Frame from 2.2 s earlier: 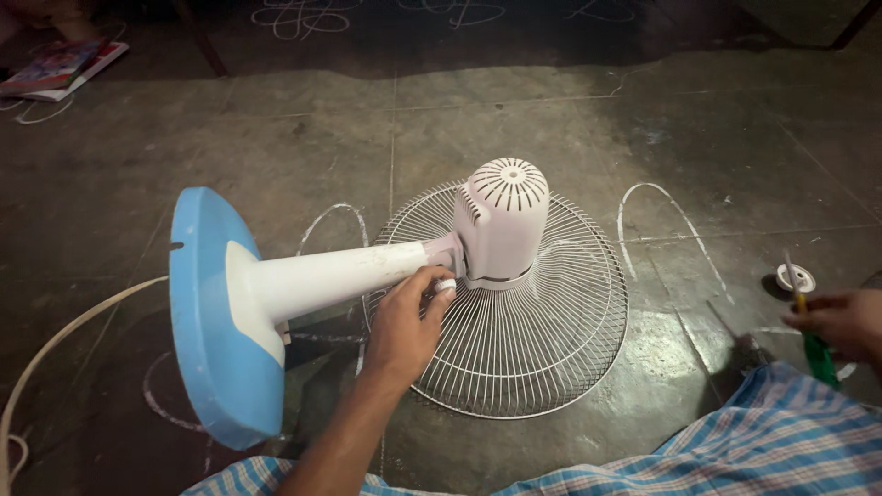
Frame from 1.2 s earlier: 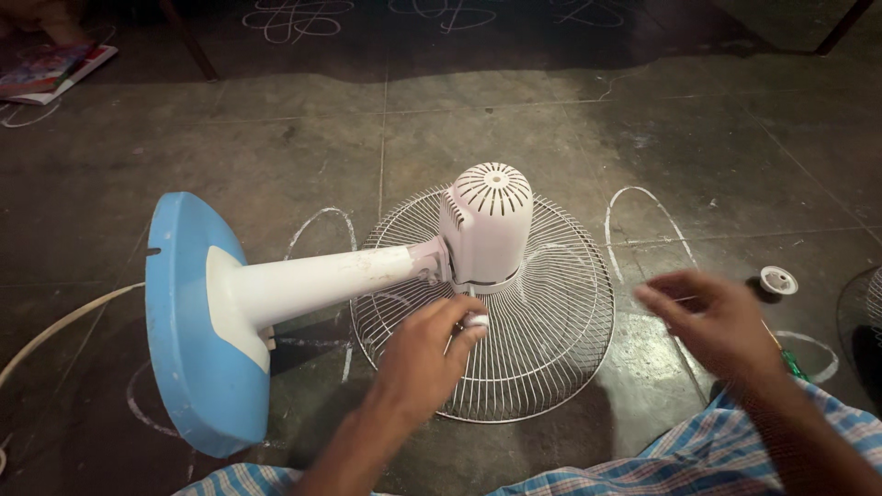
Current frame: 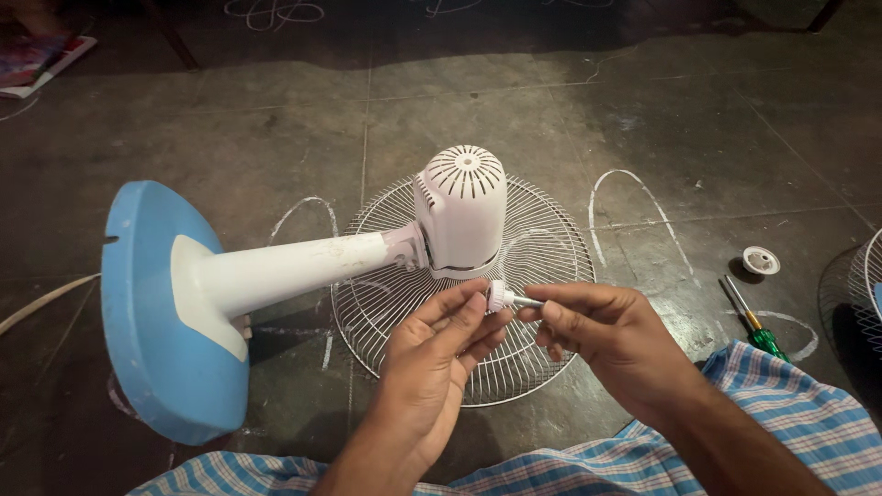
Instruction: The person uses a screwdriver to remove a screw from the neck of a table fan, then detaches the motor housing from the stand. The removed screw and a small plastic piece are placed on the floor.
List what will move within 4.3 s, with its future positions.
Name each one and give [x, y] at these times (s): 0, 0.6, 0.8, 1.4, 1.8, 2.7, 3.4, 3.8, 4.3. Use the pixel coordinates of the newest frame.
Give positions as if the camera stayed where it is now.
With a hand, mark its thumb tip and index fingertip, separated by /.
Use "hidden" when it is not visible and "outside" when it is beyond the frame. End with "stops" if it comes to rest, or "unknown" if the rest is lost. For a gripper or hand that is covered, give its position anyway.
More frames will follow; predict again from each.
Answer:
metal screw with white knob: [507, 298] [539, 297] [565, 298] [638, 248] [692, 228] [703, 259] [693, 263] [693, 264] [717, 256]
left hand: [475, 301]/[490, 290] [508, 296]/[518, 294] [538, 301]/[546, 300] [642, 263]/[638, 254] [704, 242]/[695, 233] [714, 262]/[705, 259] [707, 278]/[703, 280] [692, 290]/[687, 287] [645, 244]/[640, 254]
right hand: [553, 311]/[528, 297] [590, 290]/[564, 277] [608, 277]/[582, 264] [684, 258]/[668, 236] [742, 237]/[717, 230] [725, 258]/[718, 254] [692, 249]/[715, 267] [697, 247]/[725, 266] [747, 201]/[749, 226]

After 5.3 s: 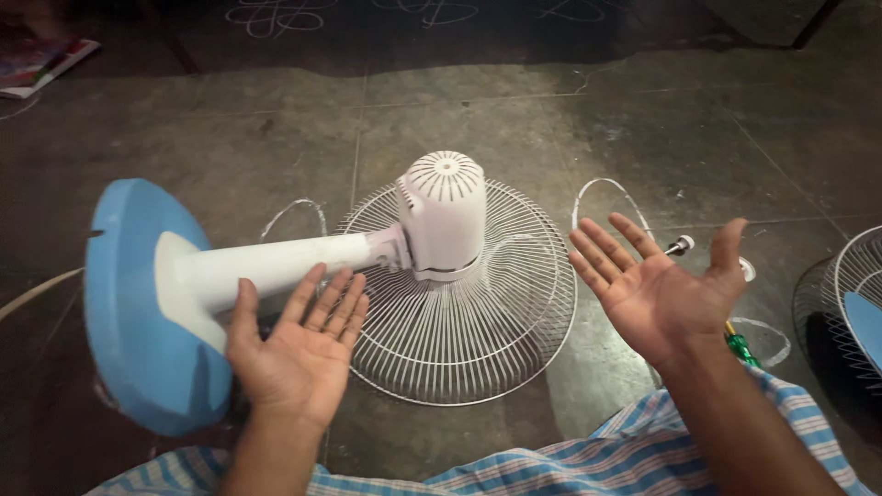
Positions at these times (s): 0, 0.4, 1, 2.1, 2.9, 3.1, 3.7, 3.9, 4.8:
white fan stand with blue base: [204, 284] [204, 284] [224, 286] [215, 295] [208, 296] [196, 297] [140, 300] stops
left hand: [245, 281]/[329, 268] [267, 284]/[321, 290] [324, 264]/[331, 263] [342, 267]/[360, 222] [341, 266]/[362, 225] [339, 265]/[356, 224] [304, 277]/[322, 226] [303, 279]/[321, 230] [268, 304]/[282, 243]
right hand: [748, 219]/[613, 221] [651, 233]/[547, 241] [596, 233]/[510, 248] [426, 268]/[428, 180] stops

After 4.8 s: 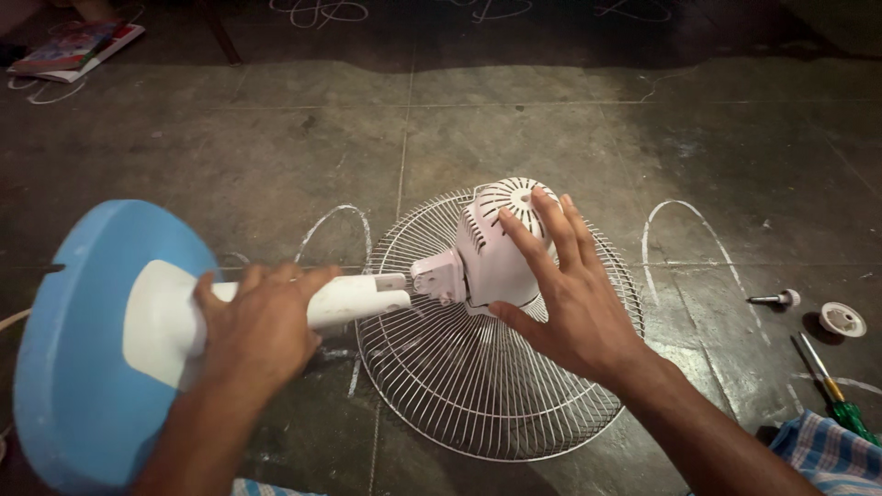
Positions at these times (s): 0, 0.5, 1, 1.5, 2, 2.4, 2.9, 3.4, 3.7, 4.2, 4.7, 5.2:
white fan stand with blue base: [183, 320] [205, 300] [216, 294] [221, 295] [220, 294] [228, 270] [222, 233] [215, 244] stops
fan motor with white wire grille: [500, 317] [503, 316] [504, 316] [509, 316] [507, 317] [500, 324] [479, 343] stops
white vented motor cover: [507, 242] [506, 244] [509, 243] [516, 243] [519, 243] [515, 253] [485, 273] [472, 271] stops
left hand: [314, 339]/[333, 269] [308, 308]/[346, 272] [358, 347]/[344, 254] [444, 357]/[341, 335] [261, 266]/[266, 284] [271, 251]/[267, 262] [261, 220]/[259, 232] [321, 252]/[297, 267] [372, 254]/[292, 249] [477, 273]/[427, 221] [515, 298]/[424, 223] [520, 310]/[421, 226]
right hand: [496, 316]/[504, 214] [494, 315]/[506, 212] [497, 317]/[514, 208] [584, 263]/[609, 225] [563, 293]/[599, 249] [559, 305]/[605, 267] [531, 339]/[593, 315] [520, 346]/[587, 320] [541, 335]/[592, 303] [529, 285]/[529, 247] [533, 243]/[517, 244] [525, 240]/[530, 250]

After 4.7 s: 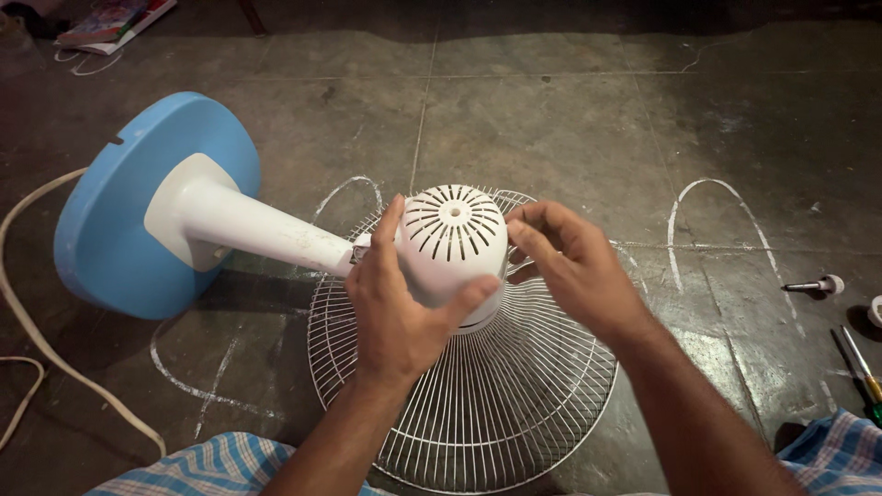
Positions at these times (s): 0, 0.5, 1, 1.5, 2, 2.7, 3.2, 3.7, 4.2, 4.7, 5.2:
small white plastic pin: [511, 230] [516, 230] [573, 179] [567, 182] [566, 264] [574, 280] [591, 282] [668, 282] [872, 267] outside [806, 343]
left hand: [488, 282]/[395, 199] [497, 295]/[393, 202] [496, 289]/[392, 199] [455, 238]/[419, 207] [551, 269]/[571, 251] [550, 297]/[571, 266] [576, 312]/[581, 268] [671, 339]/[641, 273] [868, 303]/[819, 262] outside [821, 363]/[793, 343]
right hand: [516, 223]/[502, 225] [513, 220]/[518, 231] [595, 178]/[591, 181] [597, 191]/[563, 192] [617, 274]/[581, 275] [622, 323]/[591, 288] [639, 328]/[607, 295] [708, 339]/[688, 309] outside/[848, 286] outside [837, 371]/[808, 361]

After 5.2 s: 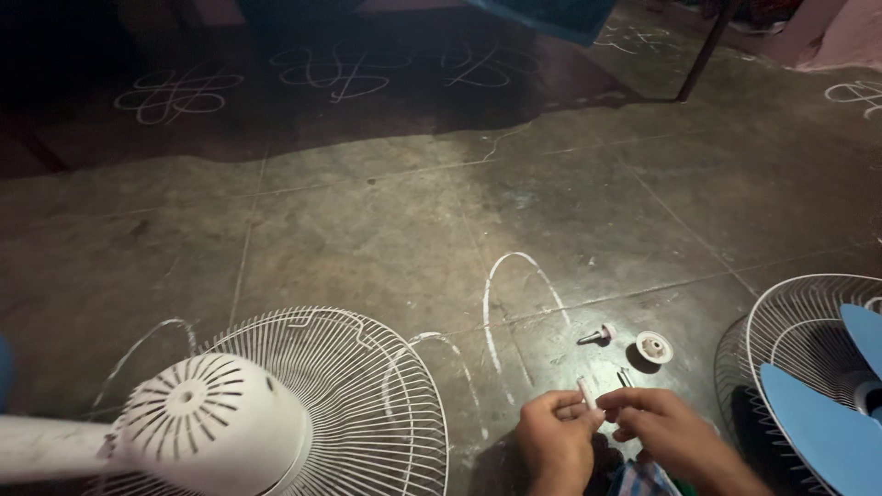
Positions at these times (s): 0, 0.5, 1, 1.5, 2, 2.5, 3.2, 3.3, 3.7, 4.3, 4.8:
white vented motor cover: [214, 427] [214, 427] [214, 427] [214, 427] [214, 427] [214, 427] [219, 420] [219, 419] [227, 415] [221, 415] [219, 412]
left hand: [598, 413]/[580, 398] [595, 418]/[582, 403] [582, 446]/[552, 421] [295, 455]/[374, 437] outside outside/[57, 439] [236, 474]/[159, 431] [249, 479]/[153, 434] [259, 482]/[161, 449] [250, 484]/[157, 448] [250, 482]/[156, 445]
right hand: [616, 411]/[601, 405] [613, 421]/[597, 409] [608, 403]/[609, 391] [583, 391]/[619, 374] [502, 367]/[436, 367] [371, 404]/[311, 400] [255, 484]/[264, 383] [252, 491]/[261, 390] [251, 494]/[273, 390] [245, 494]/[276, 385] [243, 493]/[278, 382]

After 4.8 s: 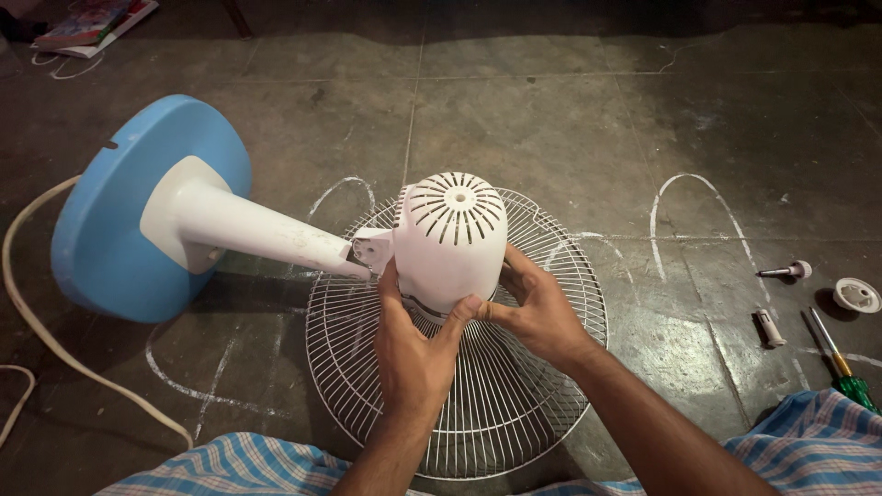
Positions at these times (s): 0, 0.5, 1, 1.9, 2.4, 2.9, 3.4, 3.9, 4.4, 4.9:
white vented motor cover: [451, 241] [455, 229] [458, 223] [522, 231] [553, 256] [589, 273] [658, 301] [686, 308] [718, 273] [823, 266]
left hand: [478, 301]/[396, 257] [481, 296]/[392, 247] [486, 296]/[393, 242] [495, 350]/[431, 251] [476, 321]/[507, 278] [502, 327]/[534, 299] [575, 318]/[593, 292] [708, 373]/[601, 271] [738, 362]/[627, 248] [806, 326]/[719, 233]
right hand: [470, 309]/[484, 235] [466, 305]/[480, 228] [471, 304]/[484, 219] [530, 320]/[542, 231] [620, 348]/[643, 228] [684, 343]/[679, 260] [769, 281]/[710, 241] [803, 284]/[730, 248] [855, 261]/[751, 246] outside/[835, 222]

